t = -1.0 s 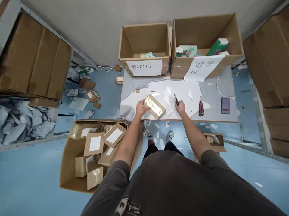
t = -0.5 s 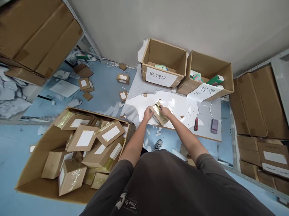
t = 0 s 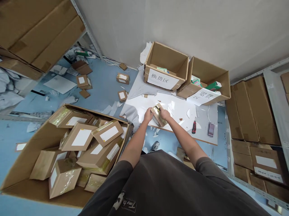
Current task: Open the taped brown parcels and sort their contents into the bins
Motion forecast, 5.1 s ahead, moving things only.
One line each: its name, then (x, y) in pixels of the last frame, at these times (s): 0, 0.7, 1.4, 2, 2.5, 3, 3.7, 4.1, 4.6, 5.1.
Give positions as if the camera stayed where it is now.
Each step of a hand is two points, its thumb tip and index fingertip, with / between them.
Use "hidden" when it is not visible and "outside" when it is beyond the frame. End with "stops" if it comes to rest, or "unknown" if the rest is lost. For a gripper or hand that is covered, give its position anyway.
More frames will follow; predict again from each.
yellow and black utility knife: (159, 109) (168, 120) (176, 132) (171, 125) (172, 125) (171, 127) (168, 130) (173, 128) (172, 123) (173, 122)
left hand: (154, 113)/(152, 108) (154, 112)/(152, 108) (160, 122)/(165, 117) (162, 124)/(166, 121) (160, 124)/(166, 116) (160, 123)/(166, 115) (161, 125)/(166, 119) (163, 120)/(167, 115) stops
right hand: (160, 112)/(159, 109) (168, 125)/(167, 122) (176, 132)/(175, 130) (172, 126)/(170, 125) (173, 125)/(171, 124) (172, 126)/(169, 127) (167, 127)/(166, 129) (173, 127)/(170, 128) (172, 125)/(171, 123) (172, 123)/(171, 121)

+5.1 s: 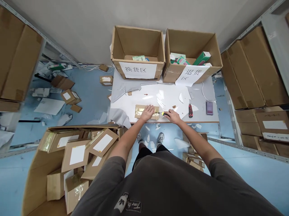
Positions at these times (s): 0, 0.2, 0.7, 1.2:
small taped brown parcel: (147, 112) (147, 112) (147, 112) (142, 109)
left hand: (154, 113)/(156, 109) (154, 112)/(155, 109) (152, 110)/(152, 106) (140, 113)/(134, 109)

